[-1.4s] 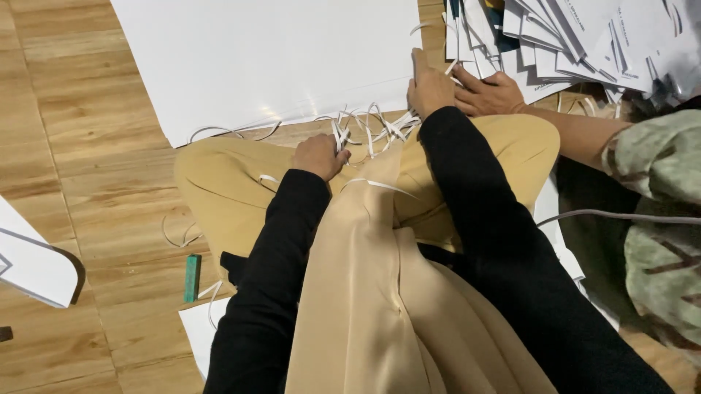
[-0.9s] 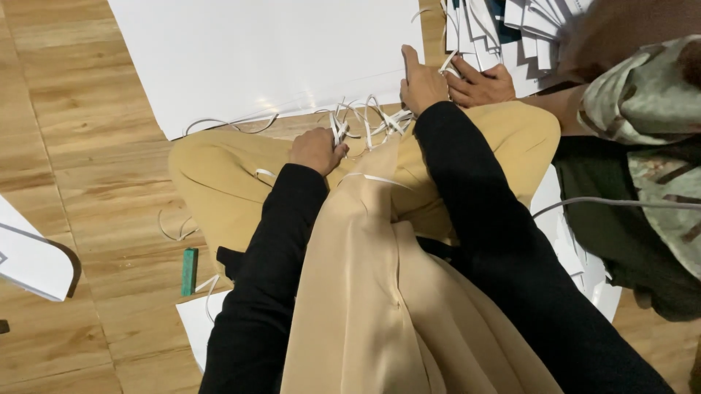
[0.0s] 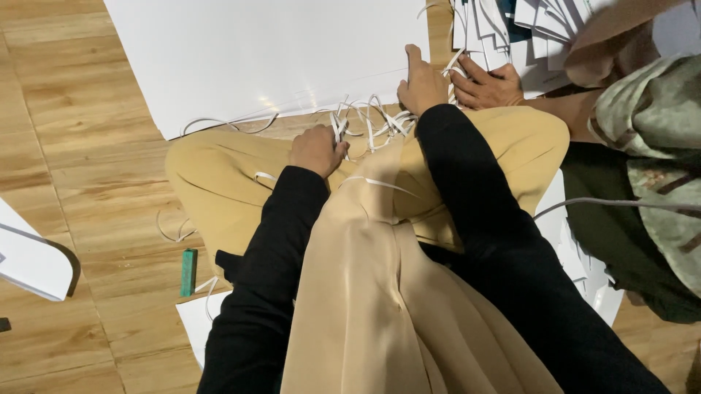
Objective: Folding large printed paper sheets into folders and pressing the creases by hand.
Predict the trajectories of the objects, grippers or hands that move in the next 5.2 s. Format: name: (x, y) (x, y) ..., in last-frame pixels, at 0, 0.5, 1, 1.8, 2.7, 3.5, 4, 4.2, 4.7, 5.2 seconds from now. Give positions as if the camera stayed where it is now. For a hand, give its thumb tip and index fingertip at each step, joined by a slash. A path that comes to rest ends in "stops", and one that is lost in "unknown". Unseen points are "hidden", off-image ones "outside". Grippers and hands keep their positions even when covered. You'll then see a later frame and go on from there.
white paper folder with a rounded flap: (28, 253) (28, 253) (28, 253) (28, 253) (28, 253) (28, 253) (28, 253) (28, 253) (28, 253) outside
left hand: (343, 143)/(328, 145) (255, 90)/(228, 65) (178, 115)/(153, 115) (155, 106)/(144, 104) (202, 257)/(164, 258) (178, 274)/(154, 267) (176, 277)/(151, 269) (175, 279)/(152, 271) (81, 250)/(29, 271) (49, 261)/(23, 274)
right hand: (410, 83)/(411, 48) (370, 83)/(364, 66) (328, 154)/(323, 131) (335, 126)/(328, 114) (342, 136)/(342, 108) (347, 145)/(349, 133) (364, 150)/(368, 152) (362, 152)/(367, 153) (350, 147)/(367, 149) (348, 148)/(368, 149)

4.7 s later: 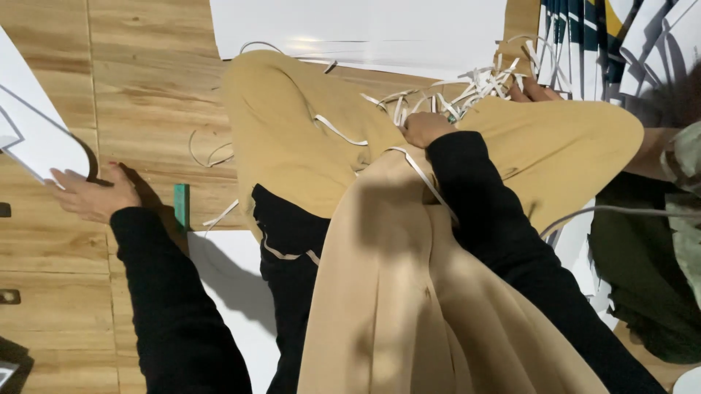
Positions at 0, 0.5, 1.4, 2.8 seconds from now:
white paper folder with a rounded flap: (31, 115) (33, 121) outside (497, 13)
left hand: (108, 164)/(53, 170) (71, 167)/(43, 173) (124, 43)/(122, 13) (411, 107)/(404, 100)
right hand: (402, 128)/(416, 135) (399, 129)/(417, 136) (493, 52)/(488, 31) (439, 81)/(445, 87)

